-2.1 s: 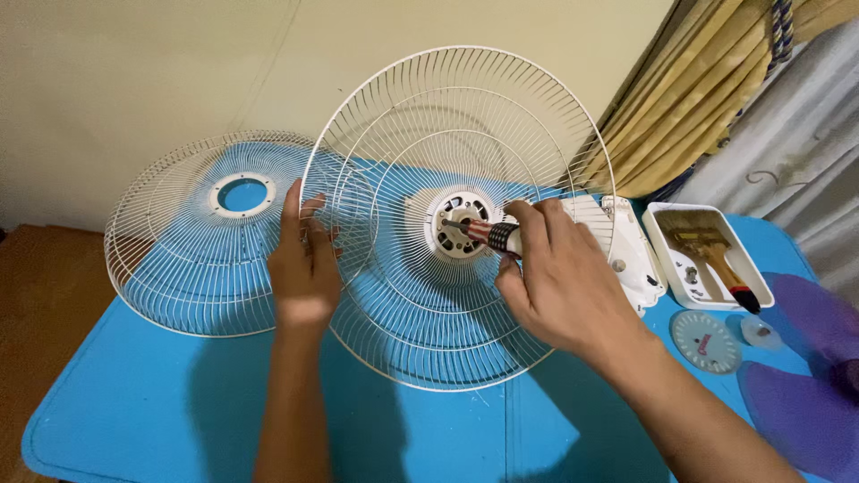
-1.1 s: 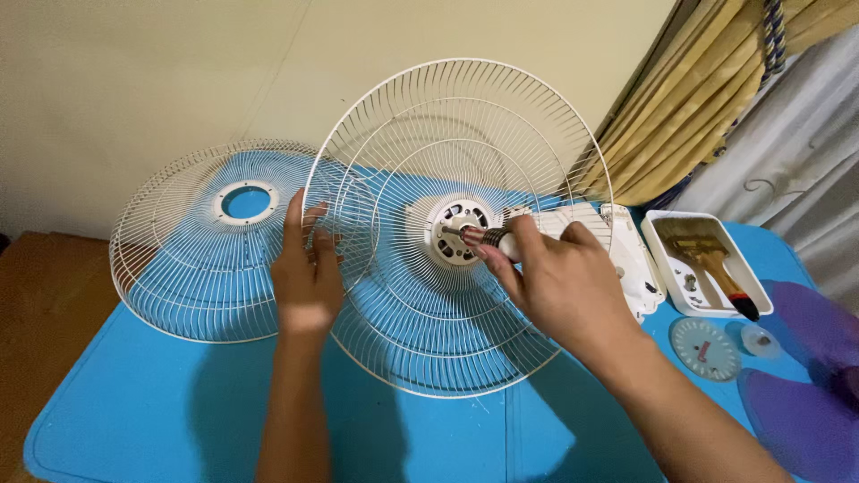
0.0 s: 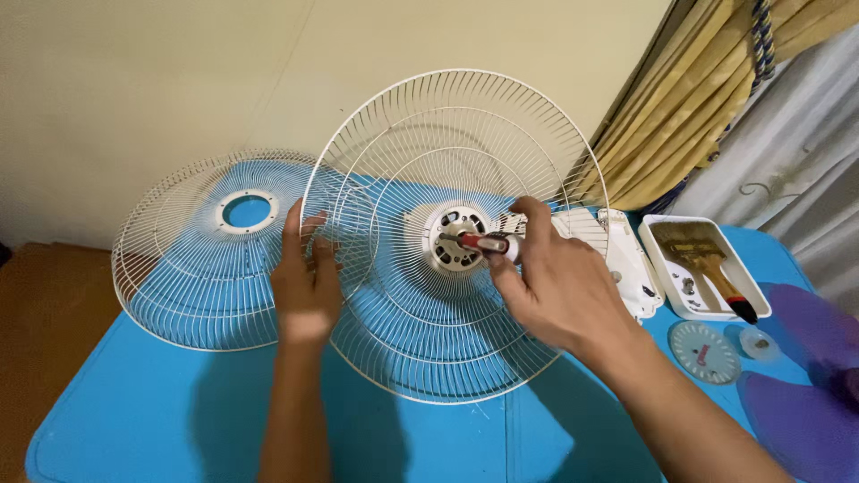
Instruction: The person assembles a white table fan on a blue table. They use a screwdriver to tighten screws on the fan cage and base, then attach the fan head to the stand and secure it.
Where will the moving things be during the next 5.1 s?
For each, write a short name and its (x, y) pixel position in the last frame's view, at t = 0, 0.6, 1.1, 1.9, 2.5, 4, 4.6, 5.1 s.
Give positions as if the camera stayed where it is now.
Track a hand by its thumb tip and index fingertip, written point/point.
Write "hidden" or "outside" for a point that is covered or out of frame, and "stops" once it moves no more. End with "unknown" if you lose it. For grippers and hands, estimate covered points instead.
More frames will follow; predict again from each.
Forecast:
flag-pattern screwdriver: (485, 243) (481, 239) (484, 238) (475, 243) (478, 243) (531, 275) (523, 284) (521, 283)
left hand: (320, 241)/(300, 200) (319, 239)/(299, 199) (319, 242)/(299, 201) (325, 244)/(296, 202) (322, 239)/(299, 199) (332, 251)/(289, 206) (338, 254)/(286, 215) (340, 251)/(285, 211)
right hand: (495, 252)/(521, 207) (487, 241)/(511, 204) (489, 256)/(504, 218) (489, 284)/(488, 244) (476, 257)/(505, 255) (539, 299)/(544, 270) (529, 301)/(533, 277) (529, 295)/(541, 277)

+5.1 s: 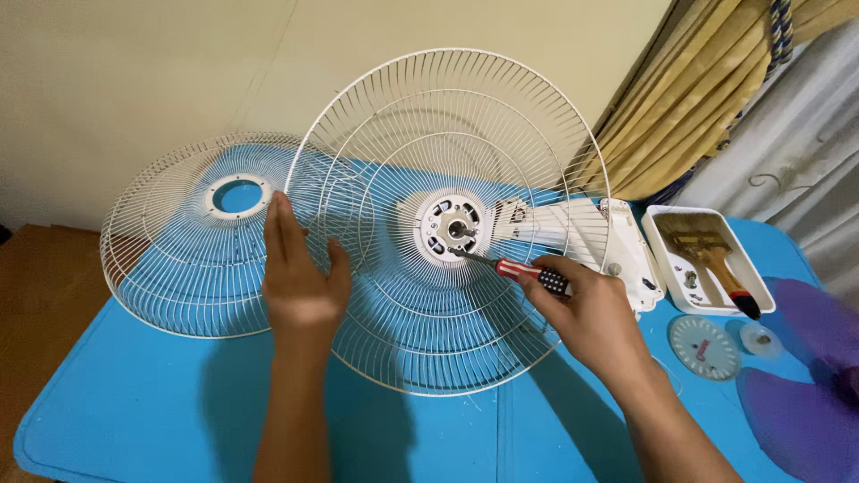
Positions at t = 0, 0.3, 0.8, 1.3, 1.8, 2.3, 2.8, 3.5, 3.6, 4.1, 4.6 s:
flag-pattern screwdriver: (518, 271) (504, 274) (489, 265) (490, 259) (489, 259) (488, 262) (489, 260) (486, 268) (485, 267) (487, 260) (490, 261)
left hand: (331, 237)/(273, 195) (334, 238)/(273, 195) (333, 236)/(274, 193) (334, 237)/(273, 194) (333, 239)/(275, 196) (332, 239)/(274, 197) (334, 242)/(273, 198) (334, 241)/(273, 198) (333, 238)/(273, 195) (306, 237)/(279, 199) (305, 241)/(278, 197)
right hand: (526, 283)/(539, 265) (515, 310)/(537, 270) (502, 292)/(520, 256) (502, 279)/(527, 257) (494, 283)/(513, 251) (499, 292)/(534, 272) (495, 285)/(522, 271) (486, 302)/(509, 233) (494, 303)/(505, 268) (487, 268)/(527, 268) (504, 293)/(520, 271)

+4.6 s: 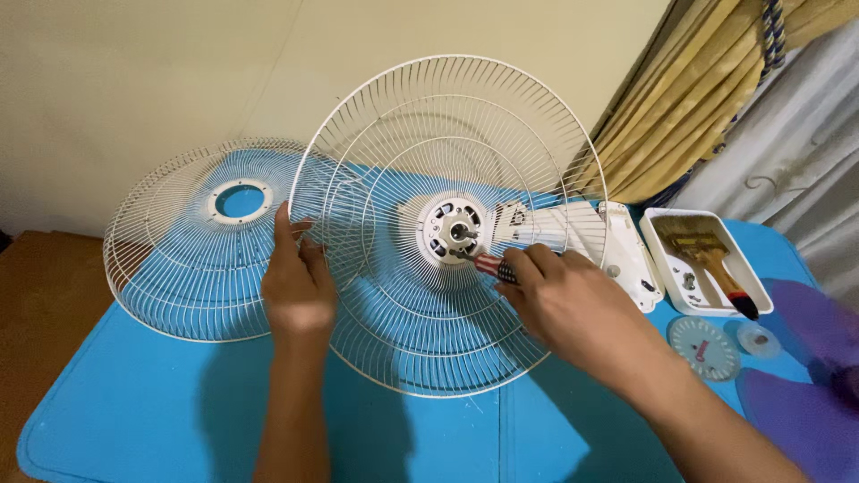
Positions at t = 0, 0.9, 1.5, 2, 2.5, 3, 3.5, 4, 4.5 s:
flag-pattern screwdriver: (490, 264) (487, 272) (492, 274) (536, 256) (533, 255) (533, 258) (534, 257) (507, 250) (506, 244)
left hand: (307, 245)/(281, 202) (310, 242)/(291, 204) (319, 250)/(273, 209) (443, 259)/(426, 212) (453, 271)/(446, 229) (449, 273)/(446, 230) (451, 277)/(446, 229) stops
right hand: (504, 296)/(520, 275) (487, 288)/(509, 281) (500, 286)/(516, 280) (546, 276)/(549, 251) (541, 272)/(549, 249) (543, 275)/(548, 252) (545, 273)/(555, 251) (527, 280)/(500, 246) (514, 265)/(540, 240)

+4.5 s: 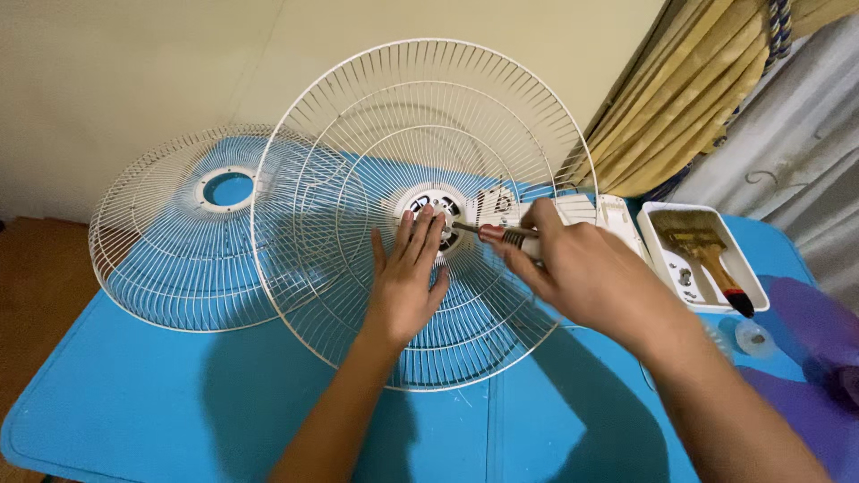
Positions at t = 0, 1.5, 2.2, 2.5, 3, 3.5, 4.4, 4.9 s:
left hand: (446, 271)/(439, 216) (445, 270)/(439, 218) (442, 269)/(438, 217) (438, 269)/(439, 216) (436, 274)/(436, 216) (437, 275)/(439, 218) (445, 238)/(451, 212) (440, 239)/(428, 195)
right hand: (505, 255)/(533, 230) (509, 236)/(528, 194) (488, 239)/(496, 226) (517, 231)/(528, 194) (512, 245)/(534, 229) (495, 257)/(522, 238) (495, 248)/(534, 242) (509, 268)/(524, 238)

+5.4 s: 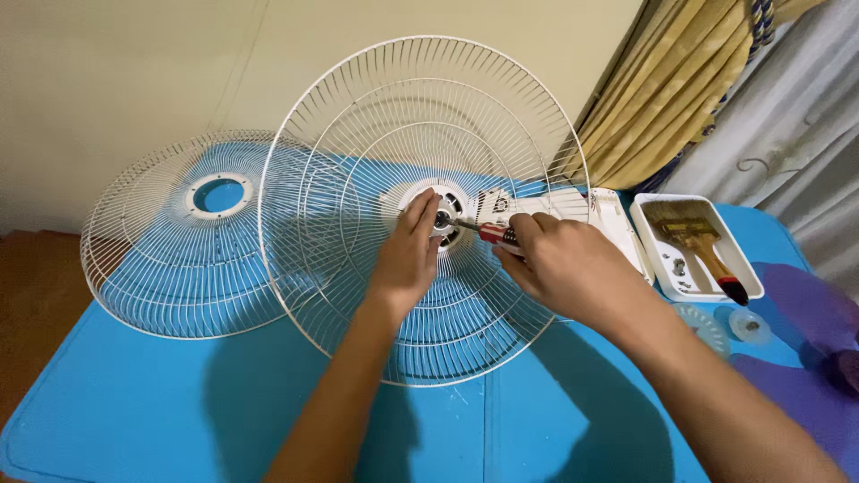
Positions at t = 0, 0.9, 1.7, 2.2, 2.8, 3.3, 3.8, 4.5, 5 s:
flag-pattern screwdriver: (494, 233) (521, 223) (491, 199) (472, 199) (465, 194) (470, 196) (483, 195) (535, 198) (548, 311)
left hand: (438, 238)/(433, 197) (435, 237)/(426, 192) (442, 236)/(427, 205) (441, 238)/(430, 205) (441, 239)/(428, 207) (437, 242)/(429, 203) (440, 243)/(440, 205) (462, 262)/(427, 200) (471, 270)/(426, 191)
right hand: (497, 256)/(528, 243) (534, 238)/(548, 220) (506, 218)/(500, 179) (475, 217)/(489, 196) (475, 212)/(483, 173) (463, 205)/(497, 200) (475, 199)/(509, 207) (550, 220)/(567, 190) (566, 339)/(571, 303)

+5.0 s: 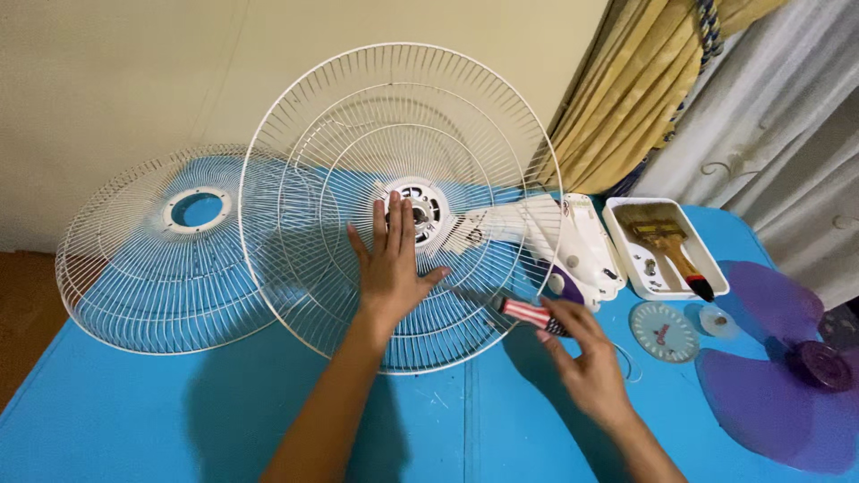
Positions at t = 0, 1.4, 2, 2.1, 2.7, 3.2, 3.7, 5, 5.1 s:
flag-pattern screwdriver: (523, 311) (585, 348) (649, 382) (648, 382) (674, 398) stops
white fan body with wire cage: (412, 213) (417, 204) (417, 204) (417, 204) (415, 204) (412, 204) (393, 206) stops
left hand: (450, 276)/(404, 201) (509, 359)/(503, 321) (546, 351)/(541, 311) (540, 349)/(537, 309) (472, 348)/(460, 313) (347, 271)/(268, 247) (298, 293)/(264, 271) (305, 280)/(234, 263) (302, 277)/(232, 259)
right hand: (542, 338)/(545, 303) (601, 370)/(607, 346) (662, 410)/(669, 382) (659, 409)/(670, 381) (579, 283)/(618, 260) (562, 265)/(562, 271) (583, 278)/(575, 282) (561, 301)/(560, 315) (572, 280)/(594, 271)

